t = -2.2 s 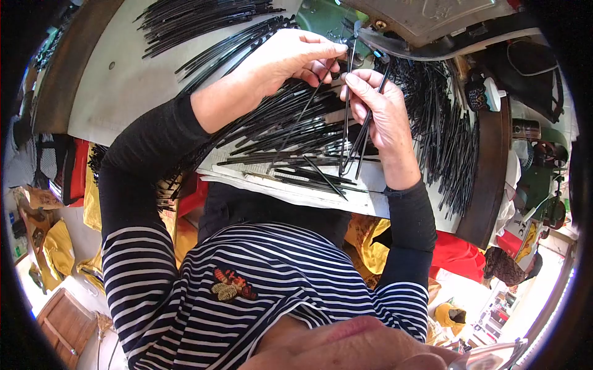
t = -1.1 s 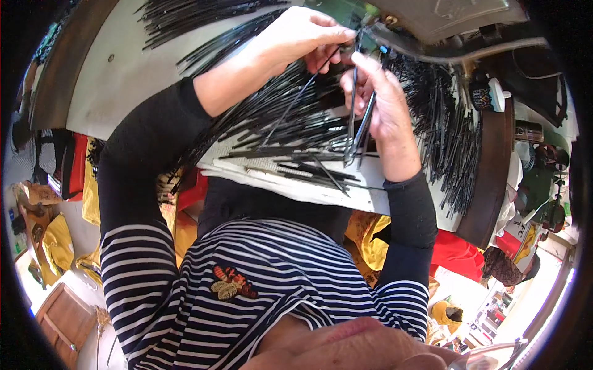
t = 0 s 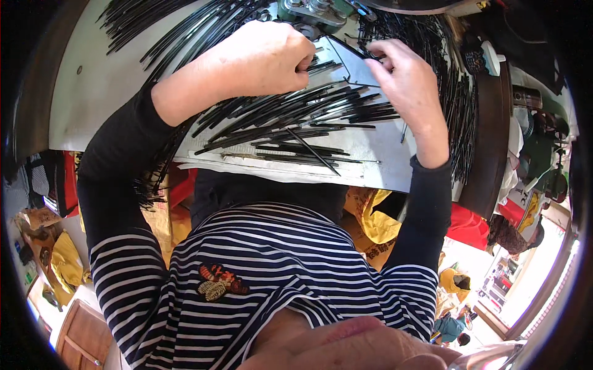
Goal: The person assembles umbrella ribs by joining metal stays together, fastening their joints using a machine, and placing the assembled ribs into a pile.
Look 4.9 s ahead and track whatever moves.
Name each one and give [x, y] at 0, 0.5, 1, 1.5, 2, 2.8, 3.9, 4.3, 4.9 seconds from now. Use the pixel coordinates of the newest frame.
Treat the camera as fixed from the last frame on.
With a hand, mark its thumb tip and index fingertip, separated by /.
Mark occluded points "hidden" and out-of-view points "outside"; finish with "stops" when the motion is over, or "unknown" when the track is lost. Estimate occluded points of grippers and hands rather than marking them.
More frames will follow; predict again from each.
black metal stay with wire link: [354, 52] [351, 52] [340, 72] [347, 53] [348, 52] [336, 44] [332, 20] [343, 28] [344, 47]
short black metal stay: hidden [320, 51] [321, 49] [300, 38] [287, 33] [296, 23] [308, 14] hidden hidden
left hand: [302, 69]/[294, 62] [307, 53]/[301, 48] [329, 46]/[321, 43] [314, 16]/[314, 34] [313, 18]/[311, 32] [311, 14]/[318, 19] [318, 0]/[313, 12] [347, 31]/[337, 45] [222, 10]/[219, 7]
right hand: [375, 62]/[376, 51] [367, 59]/[372, 60] [343, 60]/[335, 57] [355, 58]/[354, 53] [367, 62]/[364, 55] [341, 46]/[326, 48] [347, 25]/[330, 23] [382, 23]/[370, 14] [370, 21]/[356, 20]

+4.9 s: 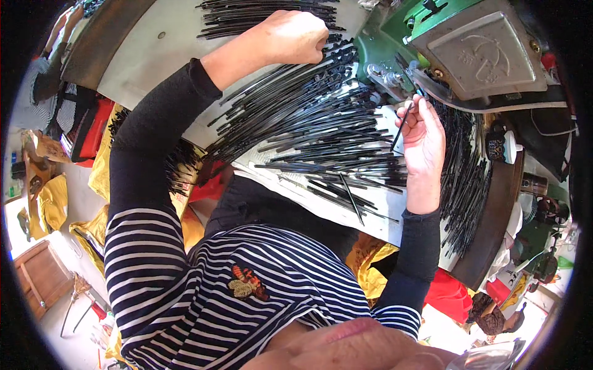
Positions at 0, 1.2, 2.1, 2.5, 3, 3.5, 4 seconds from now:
black metal stay with wire link: [404, 122] [384, 128] [392, 141] [369, 115] [407, 104] [414, 84] [413, 86]
long black metal stay: [326, 41] [342, 83] [332, 90] [340, 92] [354, 91] [376, 63] [379, 65]
left hand: [314, 49]/[312, 45] [377, 82]/[369, 72] [388, 83]/[380, 79] [393, 88]/[383, 82] [381, 99]/[363, 101] [387, 63]/[374, 70] [384, 65]/[371, 69]
right hand: [425, 103]/[414, 99] [384, 110]/[375, 99] [391, 104]/[382, 94] [369, 126]/[355, 123] [414, 103]/[404, 97] [436, 100]/[425, 91] [436, 99]/[424, 92]

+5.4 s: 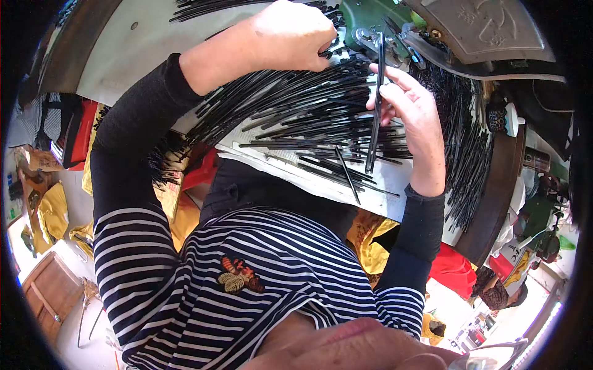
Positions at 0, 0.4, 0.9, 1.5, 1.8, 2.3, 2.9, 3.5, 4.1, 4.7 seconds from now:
thin black umbrella rib rod: [328, 51] [331, 53] [334, 56] [342, 55] [344, 54] [342, 52] [336, 50] [340, 60] [334, 87] [334, 80]
left hand: [324, 58]/[314, 45] [330, 50]/[317, 39] [364, 46]/[369, 39] [383, 41]/[385, 37] [389, 40]/[391, 37] [388, 40]/[389, 36] [390, 39]/[377, 41] [396, 37]/[381, 44] [398, 44]/[376, 59] [397, 44]/[377, 56]
right hand: [384, 86]/[371, 69] [375, 88]/[363, 73] [369, 92]/[361, 75] [377, 84]/[369, 67] [384, 80]/[375, 64] [388, 79]/[377, 63] [383, 78]/[372, 68] [388, 72]/[382, 69] [388, 66]/[380, 63] [390, 62]/[379, 63]

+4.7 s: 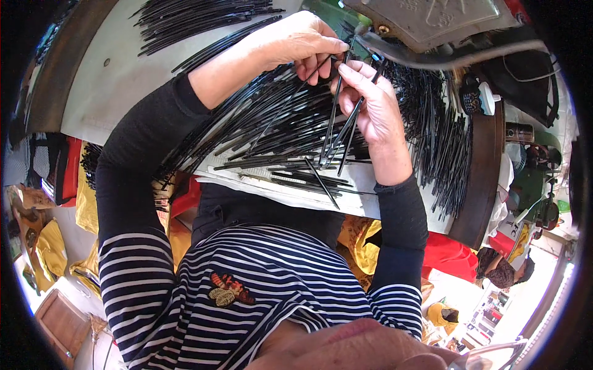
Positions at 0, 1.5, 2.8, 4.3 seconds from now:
black metal stay with wire link: hidden [362, 94] [376, 90] [353, 89]
short black metal stay: hidden [334, 106] [345, 82] [323, 72]
left hand: [353, 47]/[336, 62] [321, 107]/[313, 101] [345, 52]/[341, 63] [344, 63]/[345, 65]
right hand: [347, 67]/[338, 69] [374, 104]/[374, 98] [376, 90]/[374, 81] [355, 86]/[349, 81]

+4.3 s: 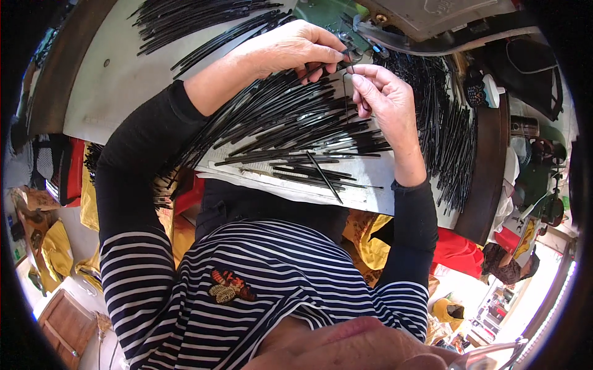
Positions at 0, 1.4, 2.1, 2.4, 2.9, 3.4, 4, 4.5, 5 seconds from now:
black metal stay with wire link: [354, 81] [352, 69] [354, 69] [352, 68] [352, 67] [365, 63] [359, 74] [377, 85] [348, 102]
short black metal stay: [322, 65] [332, 50] [333, 50] [334, 51] [333, 51] [343, 56] hidden hidden hidden
long black metal stay: hidden hidden hidden hidden hidden hidden [260, 11] [264, 8] [282, 52]
left hand: [344, 56]/[345, 58] [343, 35]/[333, 45] unknown
right hand: [356, 78]/[349, 73] [357, 59]/[349, 57] [360, 58]/[352, 55] [360, 58]/[352, 56] [359, 57]/[350, 55] [385, 56]/[377, 49] [394, 55]/[383, 50] [386, 55]/[374, 50] [341, 75]/[330, 68]

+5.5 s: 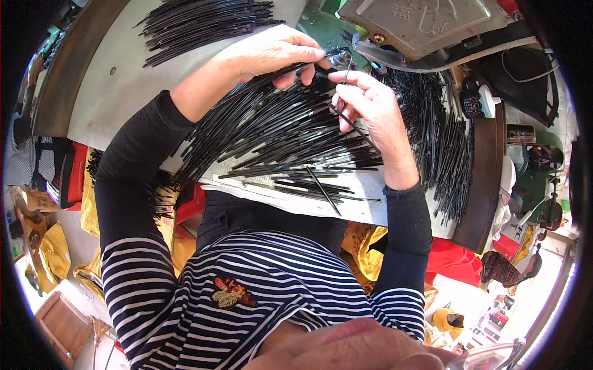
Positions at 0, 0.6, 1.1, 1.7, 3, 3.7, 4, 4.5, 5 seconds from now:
black metal stay with wire link: [347, 117] [348, 117] [348, 118] [319, 102] [364, 58] [364, 58] [364, 58] [337, 92] [347, 105]
long black metal stay: [283, 72] [282, 73] [280, 73] [281, 78] [320, 47] [323, 47] [325, 48] hidden hidden
left hand: [328, 54]/[323, 68] [329, 54]/[325, 68] [329, 54]/[323, 68] [332, 60]/[324, 72] [330, 41]/[321, 50] [332, 45]/[322, 52] [330, 44]/[321, 50] [335, 82]/[321, 88] [298, 93]/[285, 77]

